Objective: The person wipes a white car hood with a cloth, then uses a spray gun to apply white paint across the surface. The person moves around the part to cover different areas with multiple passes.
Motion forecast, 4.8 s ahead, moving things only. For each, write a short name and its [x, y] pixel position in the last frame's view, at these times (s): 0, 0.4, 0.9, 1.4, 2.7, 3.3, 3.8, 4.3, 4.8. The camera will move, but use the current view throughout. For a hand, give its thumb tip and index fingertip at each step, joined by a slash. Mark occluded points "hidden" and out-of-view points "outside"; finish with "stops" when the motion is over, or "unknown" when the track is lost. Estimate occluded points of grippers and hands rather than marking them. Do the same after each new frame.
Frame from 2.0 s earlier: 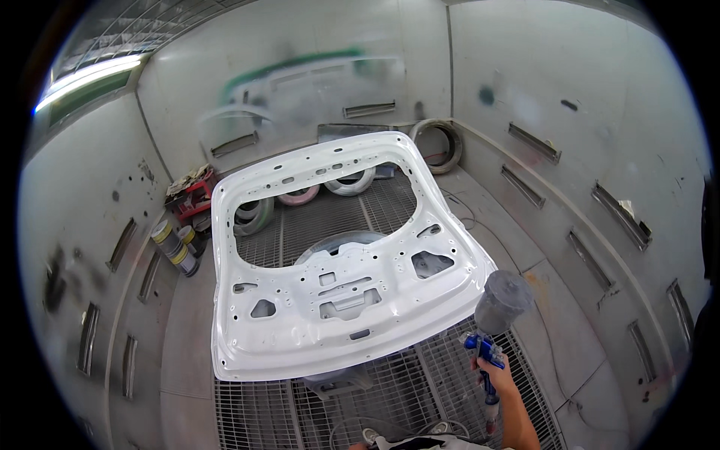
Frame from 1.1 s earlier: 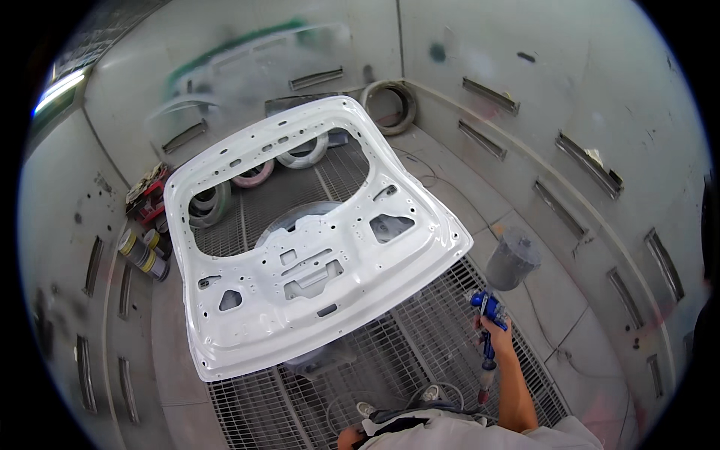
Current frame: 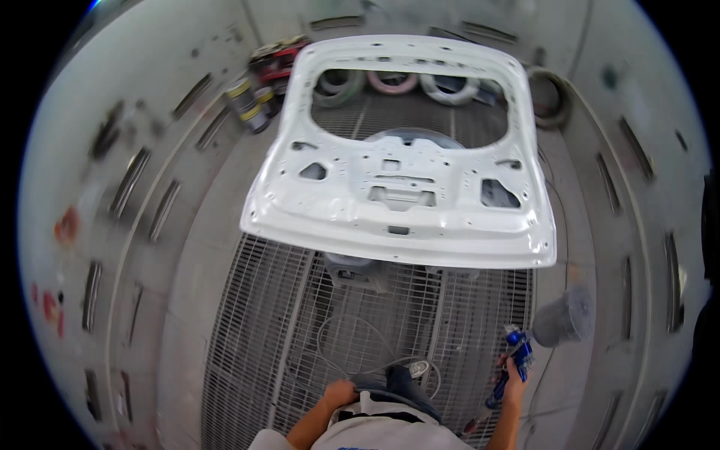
blue spray gun with grey cup: [521, 341] [507, 350] [444, 389] [407, 397] [521, 291] [535, 347] [542, 387] [544, 389] [552, 336]
grey air hose: [391, 396] [384, 414] [363, 439] [367, 436] [376, 380] [362, 357] [370, 357] [371, 359] [374, 365]
left hand: [357, 395]/[351, 392] [347, 419]/[344, 415] outside outside [319, 386]/[313, 387] [308, 338]/[297, 340] [321, 337]/[308, 338] [319, 353]/[305, 355] [315, 348]/[306, 351]
right hand: [510, 358]/[507, 357] [496, 363]/[494, 360] [435, 396]/[431, 392] [397, 405]/[396, 400] [508, 301]/[505, 299] [517, 350]/[514, 346] [528, 386]/[526, 382] [531, 389]/[530, 385] [538, 340]/[536, 337]

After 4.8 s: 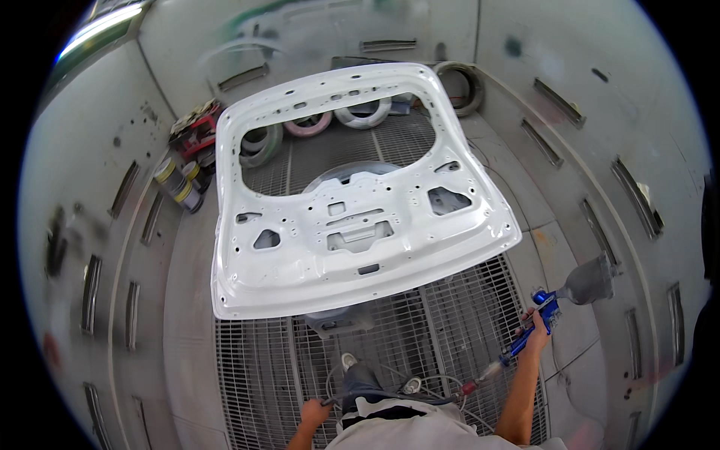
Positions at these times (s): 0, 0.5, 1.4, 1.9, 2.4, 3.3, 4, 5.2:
blue spray gun with grey cup: [547, 303] [427, 216] [354, 171] [277, 195] [354, 185] [380, 181] [268, 208] [443, 183]
grey air hose: [396, 396] [366, 381] [357, 345] [326, 355] [376, 324] [371, 320] [336, 374] [424, 347]
left hand: [335, 403]/[327, 409] [311, 386]/[306, 392] [304, 360]/[302, 370] [278, 392]/[280, 388] [316, 358]/[316, 364] [313, 340]/[312, 344] [271, 387]/[275, 383] [353, 358]/[347, 360]
right hand: [536, 311]/[532, 310] [425, 230]/[426, 230] [351, 181]/[352, 186] [277, 201]/[279, 207] [350, 191]/[353, 192] [377, 189]/[381, 191] [268, 215]/[272, 220] [439, 191]/[443, 192]

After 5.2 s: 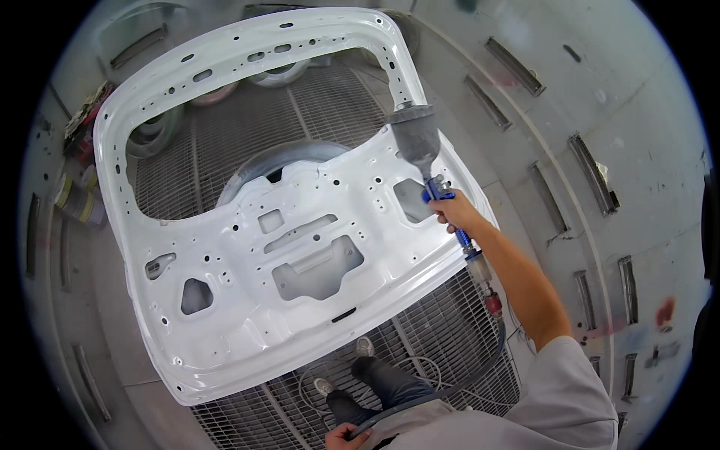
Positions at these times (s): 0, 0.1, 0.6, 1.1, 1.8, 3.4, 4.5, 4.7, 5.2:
blue spray gun with grey cup: [433, 192] [408, 204] [229, 306] [217, 361] [425, 270] [272, 64] [181, 97] [218, 78] [307, 50]
grey air hose: [439, 395] [423, 406] outside outside [447, 427] [337, 330] [268, 249] [291, 237] [343, 207]
left hand: [369, 427]/[362, 431] [350, 436]/[346, 439] outside outside outside outside [266, 419]/[272, 421] [267, 409]/[272, 410] [285, 377]/[289, 377]
right hand: [429, 205]/[433, 204] [405, 220]/[409, 220] [232, 322]/[241, 324] [224, 373]/[233, 378] [425, 283]/[428, 289] [263, 85]/[262, 80] [179, 109]/[182, 108] [216, 91]/[219, 93] [302, 60]/[305, 64]

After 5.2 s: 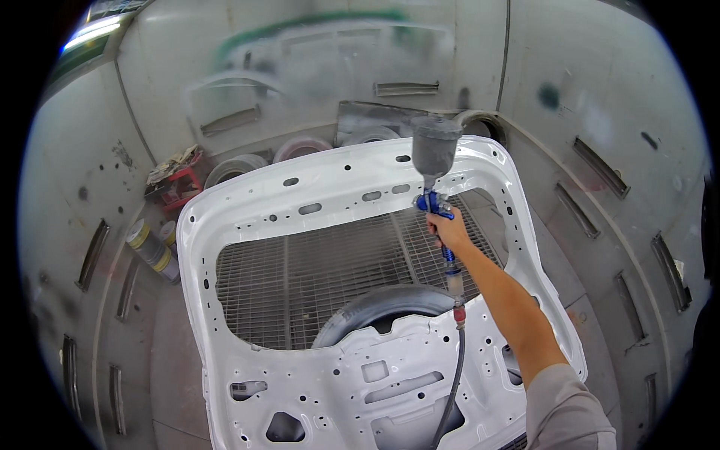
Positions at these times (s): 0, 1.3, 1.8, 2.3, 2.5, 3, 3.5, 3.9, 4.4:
blue spray gun with grey cup: [433, 204] [421, 148] [287, 165] [186, 185] [211, 167] [303, 132] [396, 124] [461, 124] [513, 130]
grey air hose: [457, 382] [485, 360] [422, 371] [365, 362] [369, 357] [420, 346] [479, 330] [515, 323] [533, 323]
right hand: [427, 216]/[430, 221] [421, 163]/[425, 169] [290, 179]/[294, 185] [191, 195]/[195, 200] [212, 179]/[216, 183] [302, 145]/[307, 150] [393, 133]/[397, 138] [458, 133]/[460, 137] [508, 138]/[510, 144]

